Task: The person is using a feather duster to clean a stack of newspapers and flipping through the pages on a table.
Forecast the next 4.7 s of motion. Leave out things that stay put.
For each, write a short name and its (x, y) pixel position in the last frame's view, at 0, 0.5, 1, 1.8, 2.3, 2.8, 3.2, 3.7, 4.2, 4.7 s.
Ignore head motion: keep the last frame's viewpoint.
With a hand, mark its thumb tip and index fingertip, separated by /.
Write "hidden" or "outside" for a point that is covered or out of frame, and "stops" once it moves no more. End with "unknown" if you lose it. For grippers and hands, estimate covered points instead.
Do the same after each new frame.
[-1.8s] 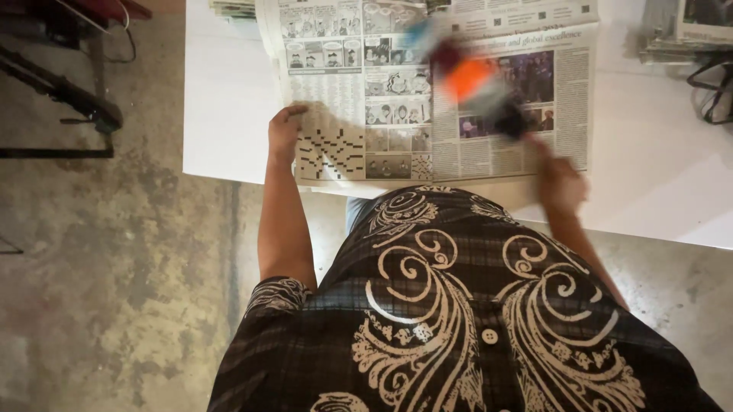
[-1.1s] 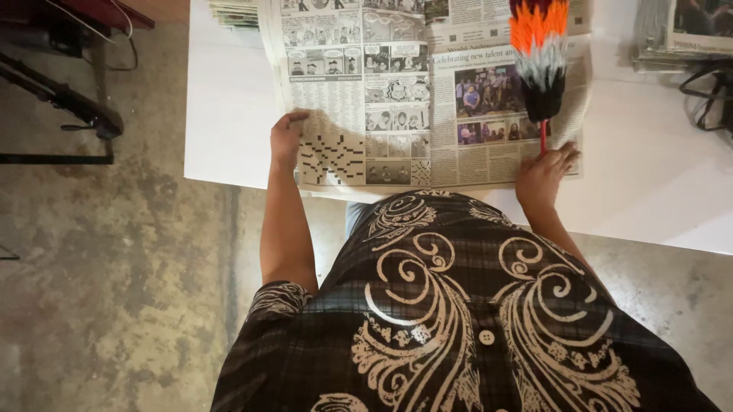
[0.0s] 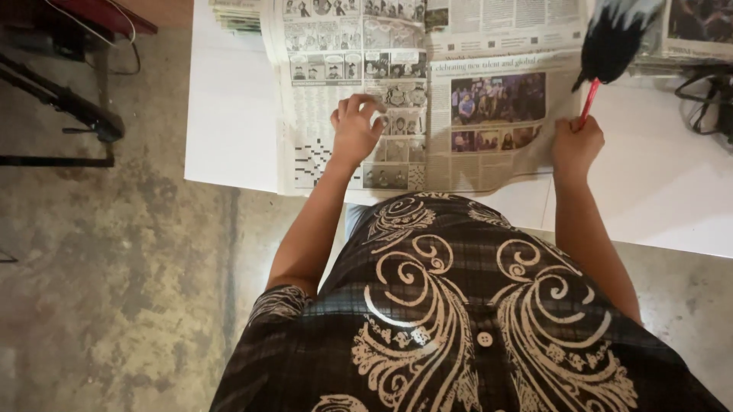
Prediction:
multicolored duster with red handle: (619, 23) (536, 28) (683, 45) (619, 31) (392, 54) (575, 21) (499, 86) (425, 164) (620, 81) (549, 82)
Sunday Bulletin newspaper: (428, 92) (428, 91) (464, 96) (446, 91) (451, 95) (452, 90) (450, 91) (450, 90) (448, 91) (444, 93)
left hand: (383, 120)/(385, 111) (479, 91)/(465, 46) (395, 78)/(391, 72) (310, 119)/(304, 118) (317, 128)/(312, 131) (314, 127)/(308, 133) (314, 128)/(309, 132) (313, 125)/(308, 130) (310, 128)/(308, 129) (307, 126)/(305, 125)
right hand: (566, 122)/(568, 130) (470, 128)/(489, 118) (567, 97)/(590, 119) (575, 111)/(586, 112) (480, 108)/(465, 92) (559, 113)/(571, 81) (555, 164)/(541, 135) (495, 190)/(487, 177) (590, 168)/(602, 167) (583, 153)/(591, 161)

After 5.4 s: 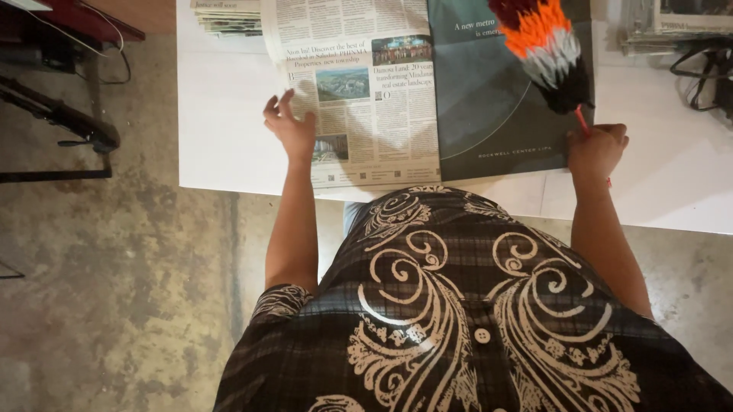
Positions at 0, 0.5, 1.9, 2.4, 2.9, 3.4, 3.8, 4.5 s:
multicolored duster with red handle: (550, 55) (627, 23) (557, 24) (589, 23) (722, 72) (691, 27) (359, 114) (603, 17)
left hand: (308, 117)/(293, 90) (344, 106)/(343, 89) (466, 114)/(464, 90) (453, 118)/(443, 82) (343, 125)/(357, 111) (304, 114)/(281, 110) (308, 133)/(299, 129) (296, 142)/(295, 137)
right hand: (574, 136)/(583, 136) (584, 113)/(603, 104) (462, 147)/(508, 151) (484, 132)/(528, 143) (623, 124)/(635, 127) (634, 101)/(636, 110) (446, 136)/(433, 122) (587, 111)/(597, 84)

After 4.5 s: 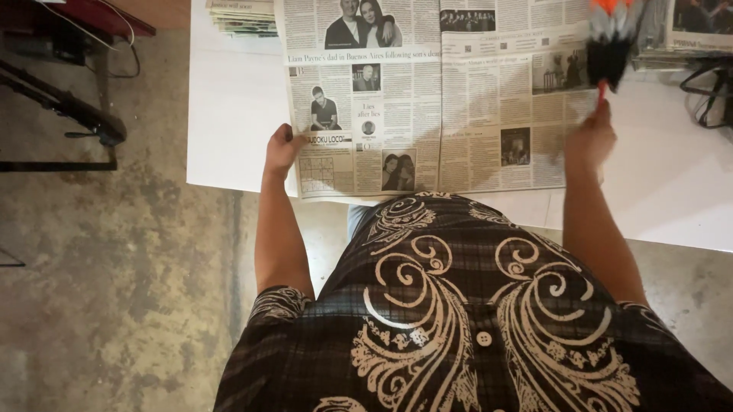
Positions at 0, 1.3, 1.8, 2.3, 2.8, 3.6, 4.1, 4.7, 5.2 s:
multicolored duster with red handle: (612, 29) (582, 44) (442, 87) (547, 20) (623, 39) (647, 24) (435, 49) (492, 102) (591, 40)
Sunday Bulletin newspaper: (441, 87) (441, 90) (441, 92) (441, 88) (441, 87) (462, 85) (504, 94) (483, 94) (477, 98)
left hand: (302, 140)/(301, 136) (299, 126)/(296, 127) (297, 131)/(297, 129) (299, 124)/(299, 129) (299, 124)/(298, 133) (340, 133)/(316, 109) (406, 123)/(406, 108) (385, 144)/(378, 137) (383, 147)/(370, 122)
right hand: (592, 120)/(603, 95) (578, 138)/(582, 106) (510, 137)/(501, 120) (559, 95)/(557, 59) (609, 127)/(617, 118) (559, 103)/(574, 114) (448, 138)/(446, 135) (558, 161)/(559, 160) (591, 118)/(590, 112)

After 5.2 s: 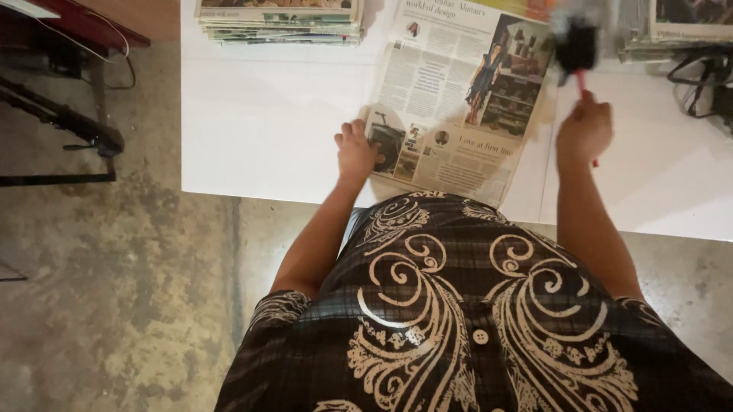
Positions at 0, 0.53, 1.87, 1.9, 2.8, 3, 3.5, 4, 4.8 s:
multicolored duster with red handle: (575, 25) (582, 23) (576, 59) (556, 60) (513, 118) (571, 85) (674, 69) (415, 135) (567, 50)
Sunday Bulletin newspaper: (464, 92) (457, 88) (441, 54) (444, 58) (470, 111) (471, 102) (516, 67) (482, 127) (461, 80)
left hand: (374, 146)/(359, 123) (382, 156)/(356, 128) (439, 163)/(445, 126) (440, 167)/(448, 130) (454, 179)/(458, 167) (461, 171)/(478, 161) (473, 108)/(475, 106) (409, 182)/(411, 167) (378, 123)/(385, 127)
right hand: (581, 104)/(579, 98) (588, 102)/(584, 84) (563, 149)/(565, 138) (549, 151)/(549, 140) (559, 186)/(563, 177) (574, 171)/(581, 164) (603, 167)/(598, 155) (487, 184)/(484, 179) (537, 144)/(528, 145)

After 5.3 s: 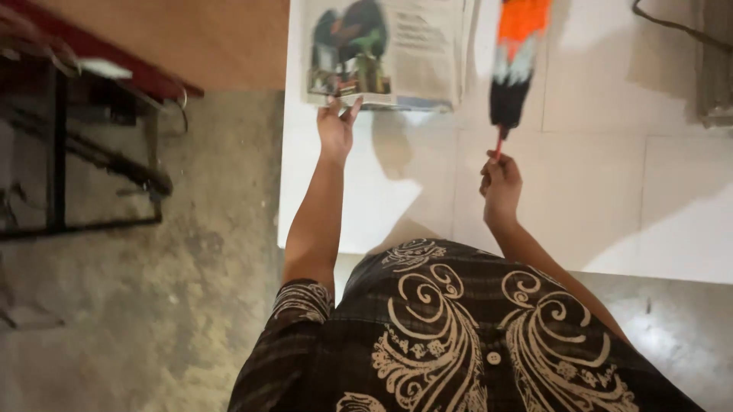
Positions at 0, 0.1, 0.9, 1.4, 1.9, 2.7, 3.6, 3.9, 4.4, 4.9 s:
multicolored duster with red handle: (515, 57) (507, 65) (525, 105) (633, 137) outside outside (563, 150) (422, 186) (556, 174) (558, 171)
Sunday Bulletin newspaper: (384, 46) (374, 30) (259, 128) stops
Manila Bulletin newspaper: (719, 51) (719, 51) (719, 51) (719, 51) (719, 51) (636, 78) (449, 170) (447, 180) stops
left hand: (330, 98)/(335, 92) (333, 93)/(339, 87) (374, 125)/(333, 118) (406, 123)/(395, 110) (557, 109)/(575, 85) (476, 131)/(488, 123) (400, 198)/(390, 187) (398, 200)/(380, 167) (396, 197)/(380, 168) (391, 193)/(381, 176)
right hand: (495, 160)/(491, 153) (491, 163)/(488, 156) (497, 193)/(495, 186) (565, 220)/(561, 213) (666, 229)/(660, 226) (667, 193)/(656, 187) (562, 232)/(564, 209) (478, 252)/(473, 249) (541, 251)/(553, 228) (539, 250)/(555, 229)

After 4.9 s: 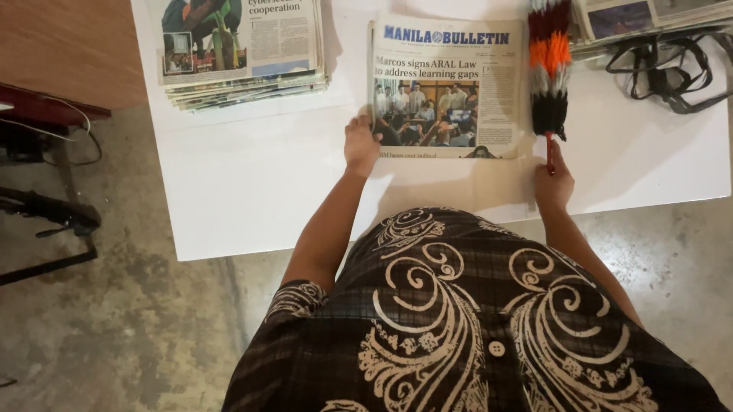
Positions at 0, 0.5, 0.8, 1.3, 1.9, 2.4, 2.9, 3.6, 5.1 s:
multicolored duster with red handle: (550, 80) (556, 85) (557, 82) (560, 75) (460, 88) (486, 101) (550, 89) (496, 91) (388, 101)
Manila Bulletin newspaper: (447, 89) (467, 83) (491, 72) (424, 65) (431, 83) (434, 79) (416, 69) (389, 92) (361, 128)
left hand: (382, 137)/(369, 121) (382, 114)/(381, 107) (348, 45)/(331, 16) (391, 122)/(385, 88) (404, 159)/(403, 116) (404, 204)/(404, 165) (429, 204)/(419, 166) (453, 198)/(437, 160) (232, 179)/(230, 175)
right hand: (540, 166)/(553, 141) (544, 165)/(552, 149) (566, 170)/(558, 164) (548, 163)/(552, 148) (509, 157)/(498, 131) (514, 173)/(510, 174) (558, 171)/(560, 155) (518, 168)/(521, 151) (445, 173)/(439, 154)

